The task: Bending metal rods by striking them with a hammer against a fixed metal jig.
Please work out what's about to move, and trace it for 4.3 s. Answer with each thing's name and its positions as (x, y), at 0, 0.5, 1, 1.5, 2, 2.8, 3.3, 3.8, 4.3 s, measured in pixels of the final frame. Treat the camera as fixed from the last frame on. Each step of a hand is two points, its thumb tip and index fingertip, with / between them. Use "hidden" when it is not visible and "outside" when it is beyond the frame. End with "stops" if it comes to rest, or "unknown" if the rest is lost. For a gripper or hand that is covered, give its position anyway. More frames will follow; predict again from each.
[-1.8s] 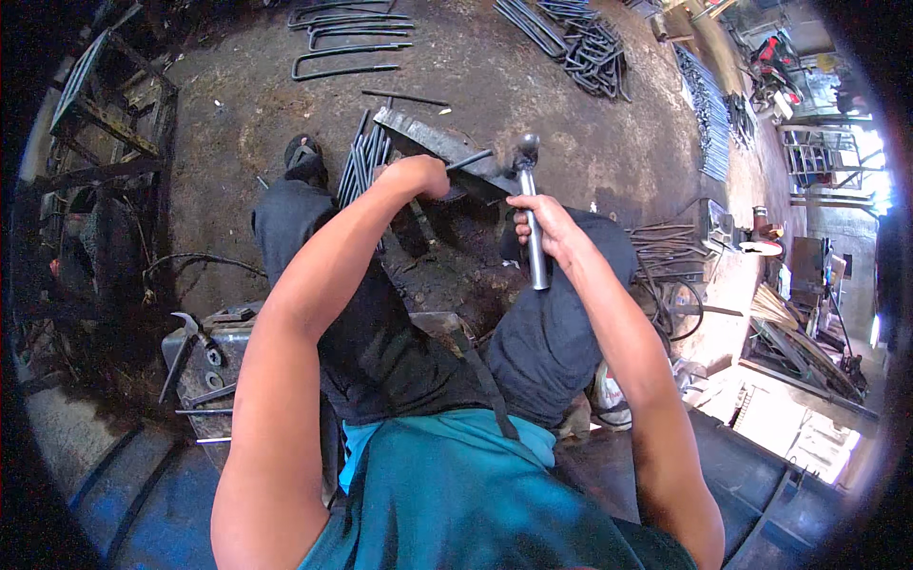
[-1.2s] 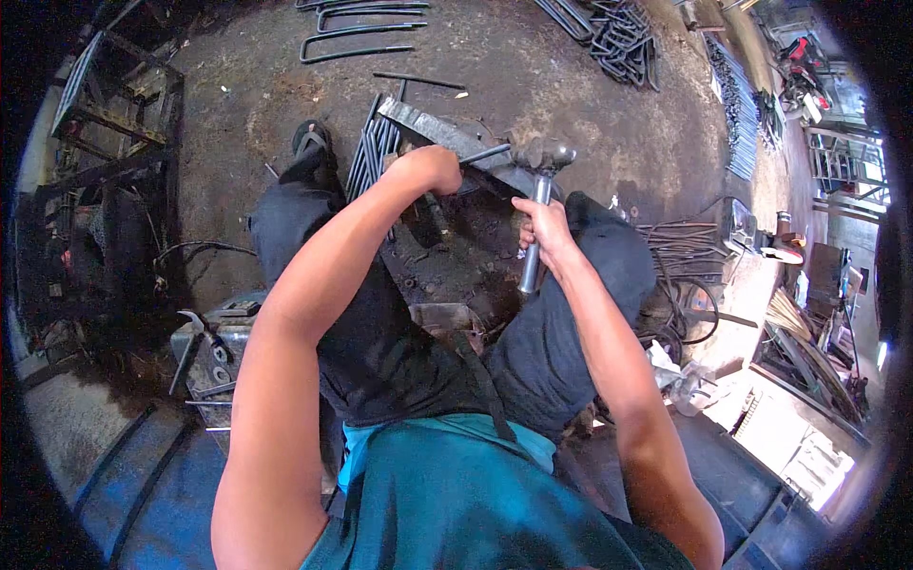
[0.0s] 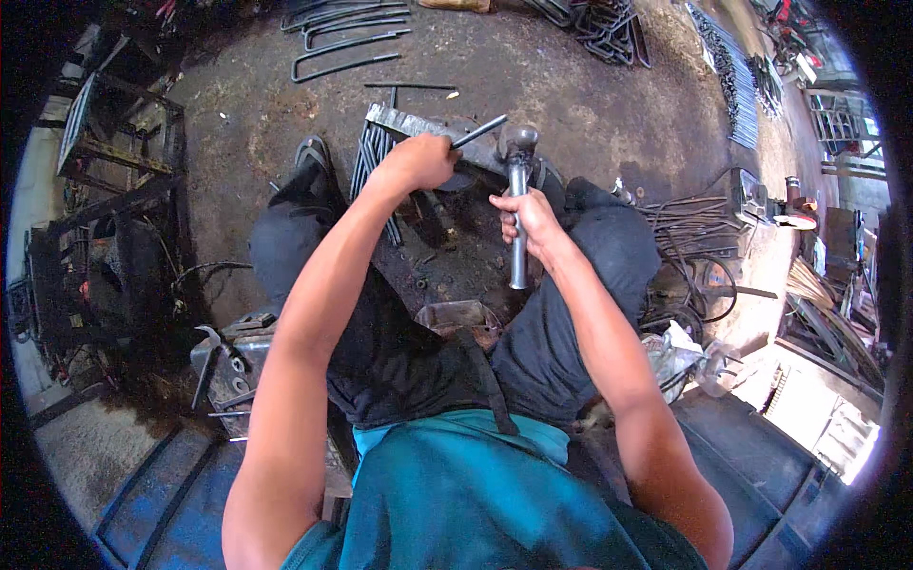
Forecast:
steel ball-peen hammer: (518, 182) (524, 192) (526, 188) (524, 186) (506, 171) (513, 170) (523, 177) (529, 164) (526, 153)
straight dark metal rod: (431, 157) (431, 186) (422, 187) (423, 188) (417, 194) (424, 192) (417, 191) stops
left hand: (452, 158)/(439, 159) (446, 185)/(438, 182) (425, 189)/(416, 191) (438, 182)/(426, 188) (442, 182)/(424, 194) (445, 174)/(424, 202) (441, 177)/(429, 185) (444, 178)/(421, 191) (446, 181)/(423, 193)
right hand: (493, 200)/(509, 204) (499, 206)/(514, 209) (504, 196)/(512, 200) (501, 187)/(516, 186) (500, 180)/(518, 131) (496, 166)/(514, 162) (501, 167)/(515, 163) (511, 159)/(524, 167) (513, 152)/(524, 165)

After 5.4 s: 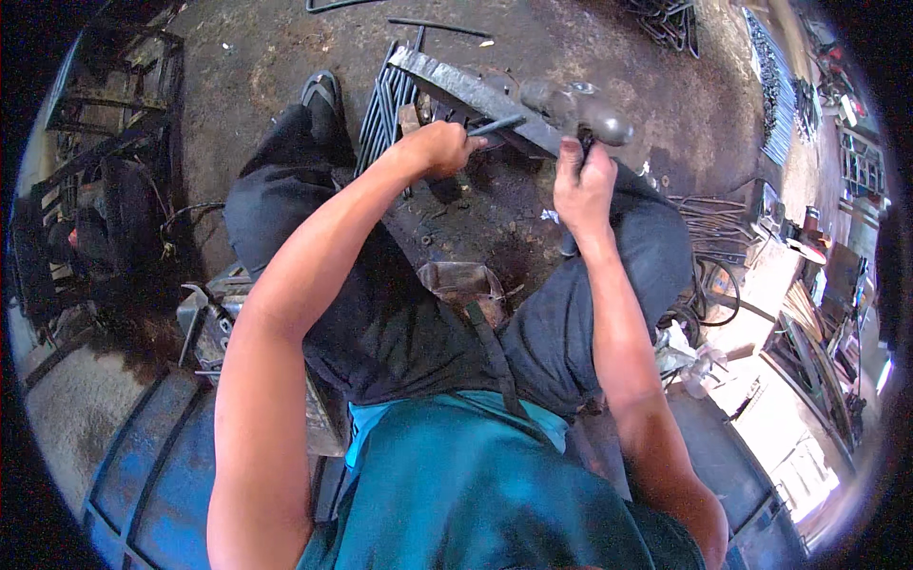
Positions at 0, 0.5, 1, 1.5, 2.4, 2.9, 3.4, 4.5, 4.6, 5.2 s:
steel ball-peen hammer: (582, 142) (570, 138) (551, 133) (557, 136) (560, 129) (564, 135) (548, 133) (532, 130) (536, 132) (519, 120)
left hand: (485, 142)/(451, 152) (484, 140)/(450, 153) (483, 143)/(451, 156) (484, 135)/(449, 157) (490, 135)/(455, 162) (487, 134)/(461, 143) (479, 126)/(462, 155) (470, 119)/(453, 144) (473, 118)/(455, 143) (476, 136)/(451, 135)
right hand: (553, 135)/(565, 141) (547, 135)/(558, 148) (532, 126)/(544, 126) (543, 130)/(559, 142) (544, 126)/(553, 139) (547, 117)/(556, 143) (525, 119)/(541, 125) (508, 121)/(526, 113) (508, 120)/(526, 114) (493, 110)/(515, 105)

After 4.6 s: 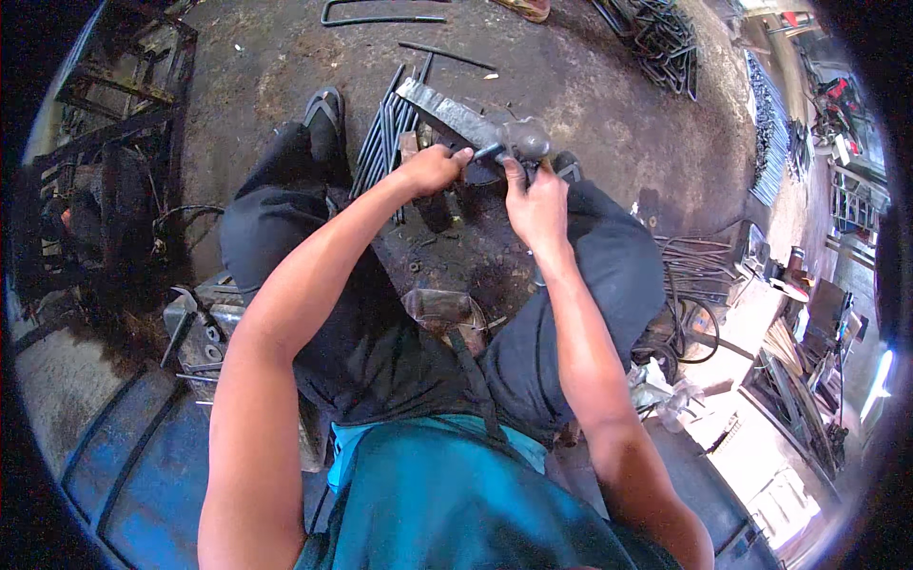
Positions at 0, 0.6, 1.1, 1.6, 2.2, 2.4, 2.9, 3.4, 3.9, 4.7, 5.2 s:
steel ball-peen hammer: (531, 171) (515, 159) (516, 153) (554, 171) (552, 180) (543, 184) (555, 191) (550, 182) stops
left hand: (469, 150)/(449, 173) (470, 169)/(446, 165) (461, 174)/(443, 169) (471, 171)/(450, 168) (471, 170)/(445, 171) (469, 170)/(440, 173) (449, 166)/(446, 158) (470, 158)/(446, 169) (471, 167)/(447, 178) (478, 175)/(446, 186) (478, 175)/(445, 187)
right hand: (505, 158)/(522, 152) (491, 147)/(513, 143) (495, 140)/(510, 142) (544, 155)/(546, 171) (533, 166)/(546, 171) (521, 172)/(536, 167) (521, 173)/(538, 165) (529, 168)/(532, 173) (539, 164)/(540, 193) (543, 165)/(539, 192) (544, 173)/(538, 190)

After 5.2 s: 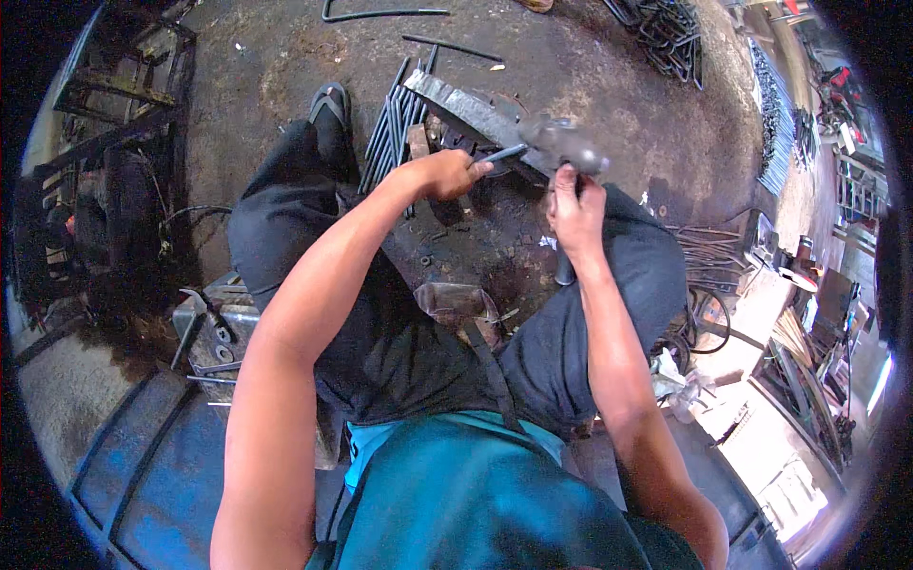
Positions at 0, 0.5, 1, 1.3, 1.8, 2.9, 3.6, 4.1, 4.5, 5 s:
steel ball-peen hammer: (568, 174) (571, 175) (572, 178) (568, 176) (564, 176) (568, 180) (588, 190) (577, 187) (707, 154) (572, 172)
straight dark metal rod: (452, 172) (446, 166) (439, 168) stops
right hand: (561, 164)/(553, 181) (585, 158)/(566, 189) (584, 163)/(567, 190) (565, 158)/(563, 183) (556, 160)/(554, 171) (577, 166)/(564, 196) (591, 187)/(574, 200) (570, 174)/(565, 184) (709, 184)/(660, 156) (570, 157)/(563, 172)

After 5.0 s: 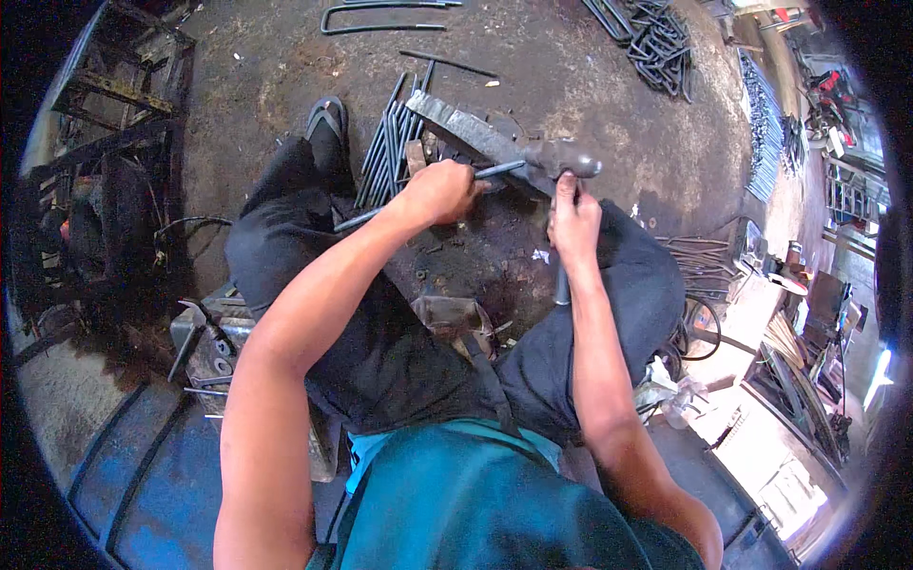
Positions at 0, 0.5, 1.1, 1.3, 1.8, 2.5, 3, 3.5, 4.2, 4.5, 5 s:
steel ball-peen hammer: (565, 190) (670, 181) (681, 176) (690, 183) (651, 154) (736, 175) (611, 184) (569, 191) (579, 188) (572, 199) (530, 210)
straight dark metal rod: (435, 190) (430, 190) (452, 190) (450, 191) (445, 195) (450, 194) (452, 198) (453, 189) (452, 193) (438, 201) (555, 277)
left hand: (485, 186)/(456, 190) (475, 184)/(455, 186) (498, 185)/(468, 196) (496, 186)/(467, 196) (487, 190)/(463, 198) (487, 185)/(468, 190) (491, 193)/(473, 196) (487, 189)/(472, 193) (484, 188)/(469, 194) (481, 189)/(453, 198) (603, 251)/(555, 272)
right hand: (564, 175)/(557, 189) (702, 218)/(626, 181) (716, 191)/(657, 189) (712, 215)/(642, 176) (676, 159)/(632, 182) (778, 205)/(694, 177) (626, 172)/(607, 211) (602, 196)/(580, 204) (573, 189)/(583, 191) (559, 186)/(564, 202) (546, 180)/(524, 207)

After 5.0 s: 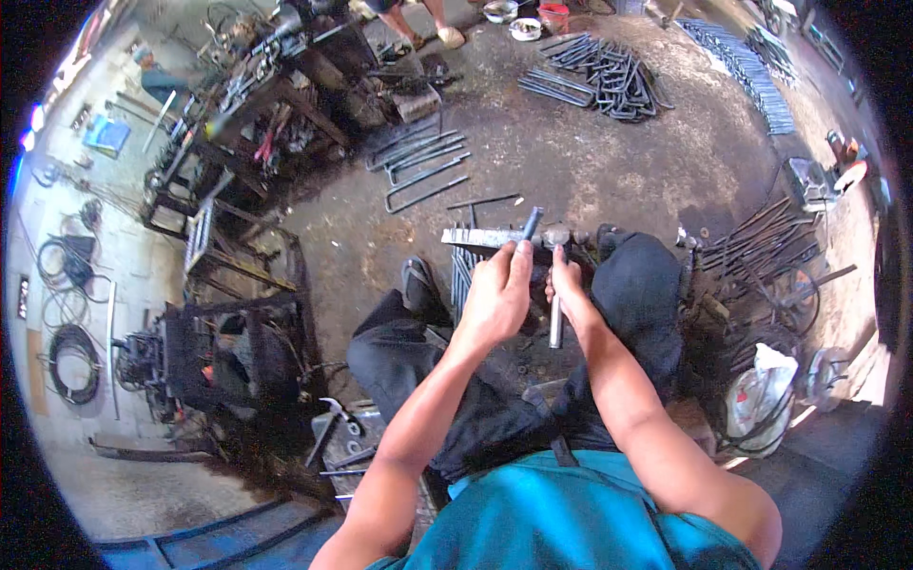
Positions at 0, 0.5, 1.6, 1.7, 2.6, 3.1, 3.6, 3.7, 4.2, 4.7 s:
straight dark metal rod: (509, 275) (559, 314) (547, 309) (544, 302) (498, 235) (491, 233) (500, 243) (504, 242) (508, 242) (502, 224)
left hand: (520, 244)/(517, 276) (575, 277)/(570, 307) (483, 191)/(509, 299) (474, 191)/(500, 295) (490, 178)/(500, 234) (469, 169)/(486, 224) (476, 172)/(494, 210) (479, 172)/(501, 208) (501, 180)/(520, 198) (486, 183)/(480, 187)
right hand: (556, 243)/(553, 271) (538, 240)/(535, 268) (539, 251)/(542, 272) (537, 253)/(541, 273) (544, 247)/(541, 279) stops

